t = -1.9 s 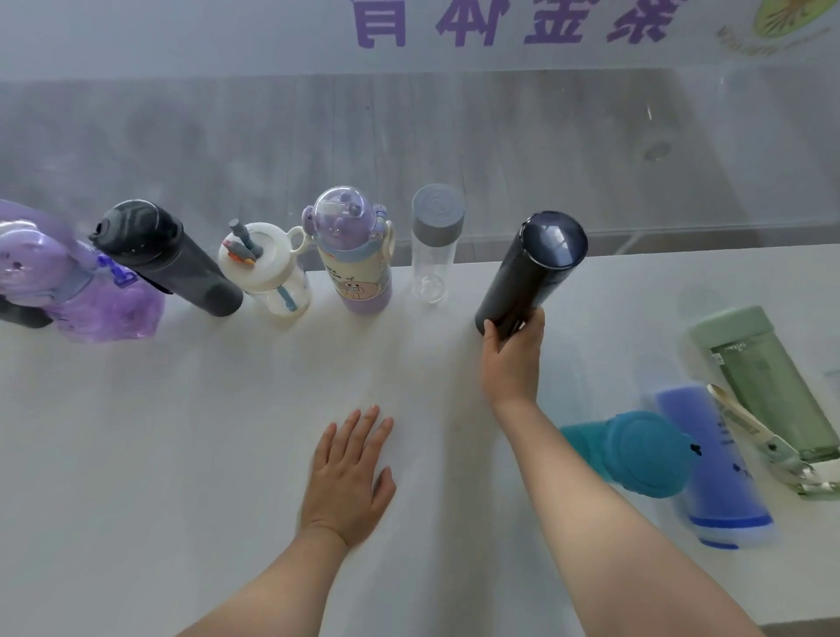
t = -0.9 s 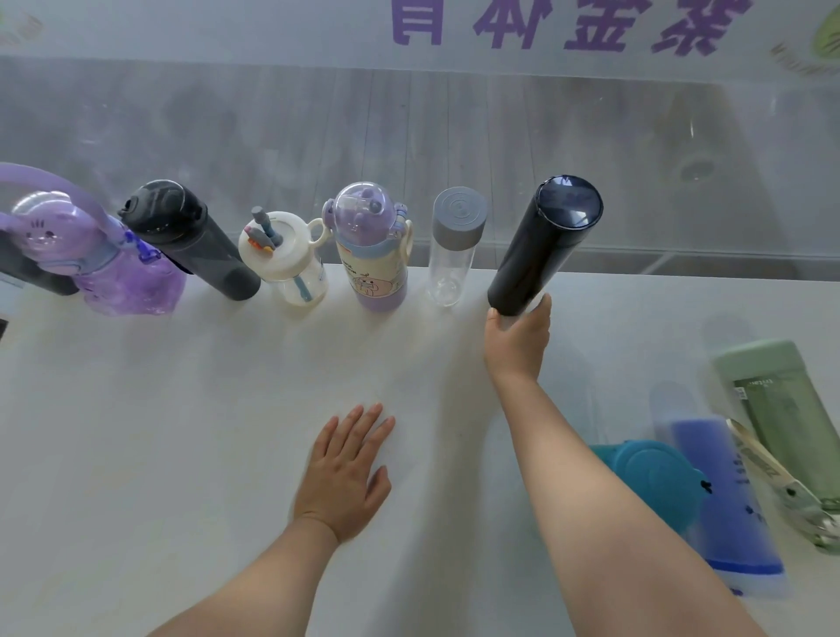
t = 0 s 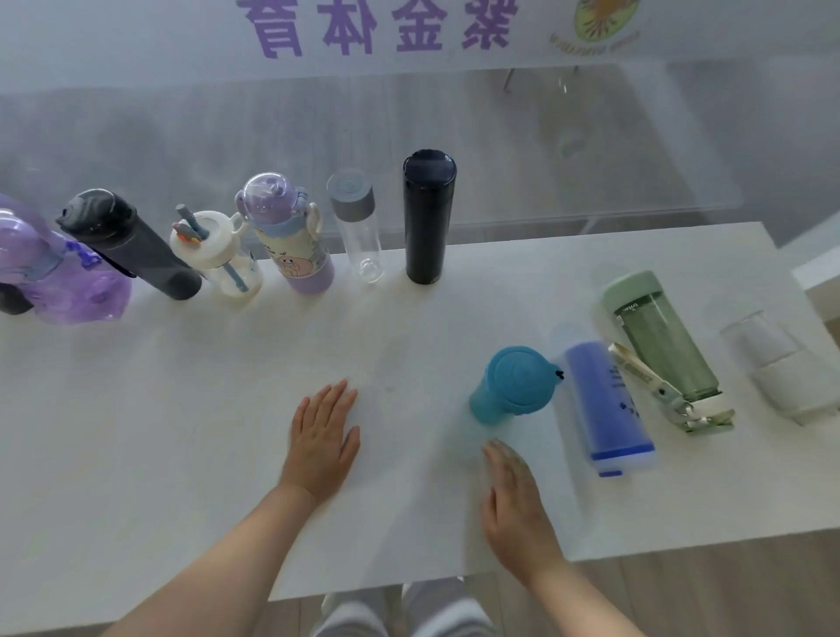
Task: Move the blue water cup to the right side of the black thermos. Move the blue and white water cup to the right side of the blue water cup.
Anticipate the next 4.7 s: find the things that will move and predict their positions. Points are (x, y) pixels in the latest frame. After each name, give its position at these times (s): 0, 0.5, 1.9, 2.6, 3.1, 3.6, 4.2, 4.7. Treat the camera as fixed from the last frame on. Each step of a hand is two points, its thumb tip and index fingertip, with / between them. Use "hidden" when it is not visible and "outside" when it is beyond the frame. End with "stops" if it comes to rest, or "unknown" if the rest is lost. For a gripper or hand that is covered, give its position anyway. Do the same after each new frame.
teal blue water cup: (513, 385) (516, 388) (490, 221) stops
blue and white water cup: (608, 407) (608, 407) (608, 407) (608, 407) (608, 407) (614, 409) (584, 406) (603, 381)
left hand: (353, 428)/(351, 395) (387, 397)/(381, 363) (386, 401)/(383, 364) (386, 401)/(383, 365) (391, 402)/(382, 366) (463, 415)/(445, 379) (473, 418)/(455, 383) (476, 417)/(456, 384)
right hand: (492, 490)/(485, 448) (473, 420)/(517, 382) (462, 260)/(491, 240) (478, 295)/(514, 268) (599, 389)/(579, 361) (663, 434)/(601, 397) (619, 424)/(582, 377) (605, 397)/(611, 337)

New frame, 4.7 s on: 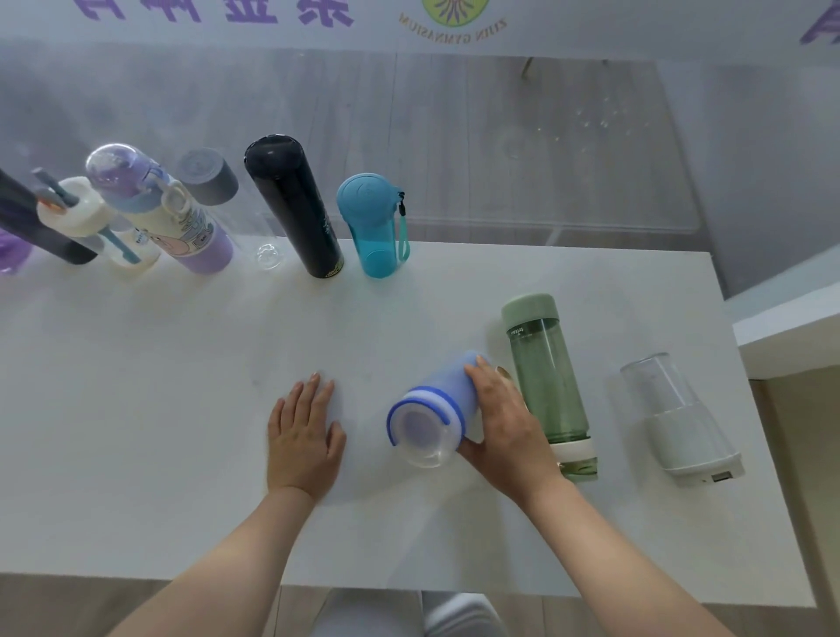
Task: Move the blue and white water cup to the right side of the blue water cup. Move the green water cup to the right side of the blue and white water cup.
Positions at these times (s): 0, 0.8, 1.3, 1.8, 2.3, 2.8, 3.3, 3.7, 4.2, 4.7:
blue and white water cup: (438, 411) (465, 358) (451, 239) (448, 207) stops
green water bottle with strap: (550, 384) (550, 384) (550, 384) (550, 384) (550, 384) (546, 374) (549, 381) (571, 379) (597, 351) (535, 292)
left hand: (333, 426)/(327, 387) (332, 426)/(327, 388) (331, 426)/(327, 387) (333, 426)/(329, 387) (333, 427)/(329, 388) (334, 428)/(328, 393) (491, 416)/(515, 361) (521, 370)/(576, 331) (549, 373)/(548, 311) (529, 351)/(506, 304)
right hand: (445, 427)/(471, 363) (429, 387)/(463, 356) (420, 277)/(459, 258) (420, 246)/(459, 222) (447, 266)/(495, 231) (548, 411)/(575, 375) (538, 460)/(581, 426) (577, 451)/(599, 424) (635, 382)/(678, 330) (544, 337)/(606, 278)

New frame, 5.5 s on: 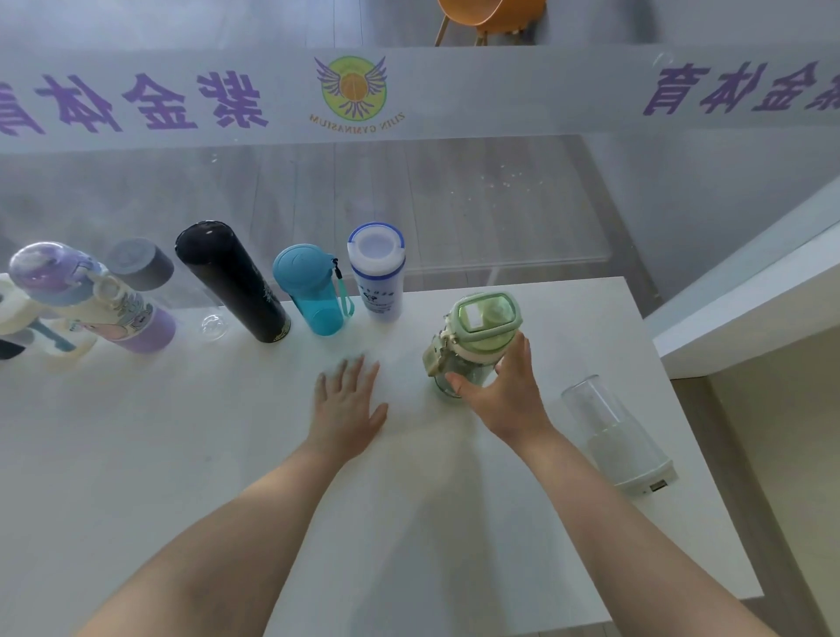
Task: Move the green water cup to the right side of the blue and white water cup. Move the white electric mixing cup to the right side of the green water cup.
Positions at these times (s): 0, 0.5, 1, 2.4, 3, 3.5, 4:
green water bottle with strap: (474, 343) (478, 318) (465, 255) stops
white electric mixing cup: (619, 436) (619, 436) (619, 436) (619, 436) (622, 441) (649, 448) (634, 411)
left hand: (384, 402)/(373, 360) (364, 409)/(360, 370) (361, 413)/(361, 374) (466, 459)/(468, 419) (602, 492)/(615, 426) (652, 490)/(619, 403) (638, 446)/(613, 398)
right hand: (447, 377)/(487, 333) (438, 349)/(482, 310) (430, 282)/(480, 249) (637, 439)/(644, 409) (642, 448)/(640, 429) (695, 437)/(666, 409) (653, 451)/(666, 376)

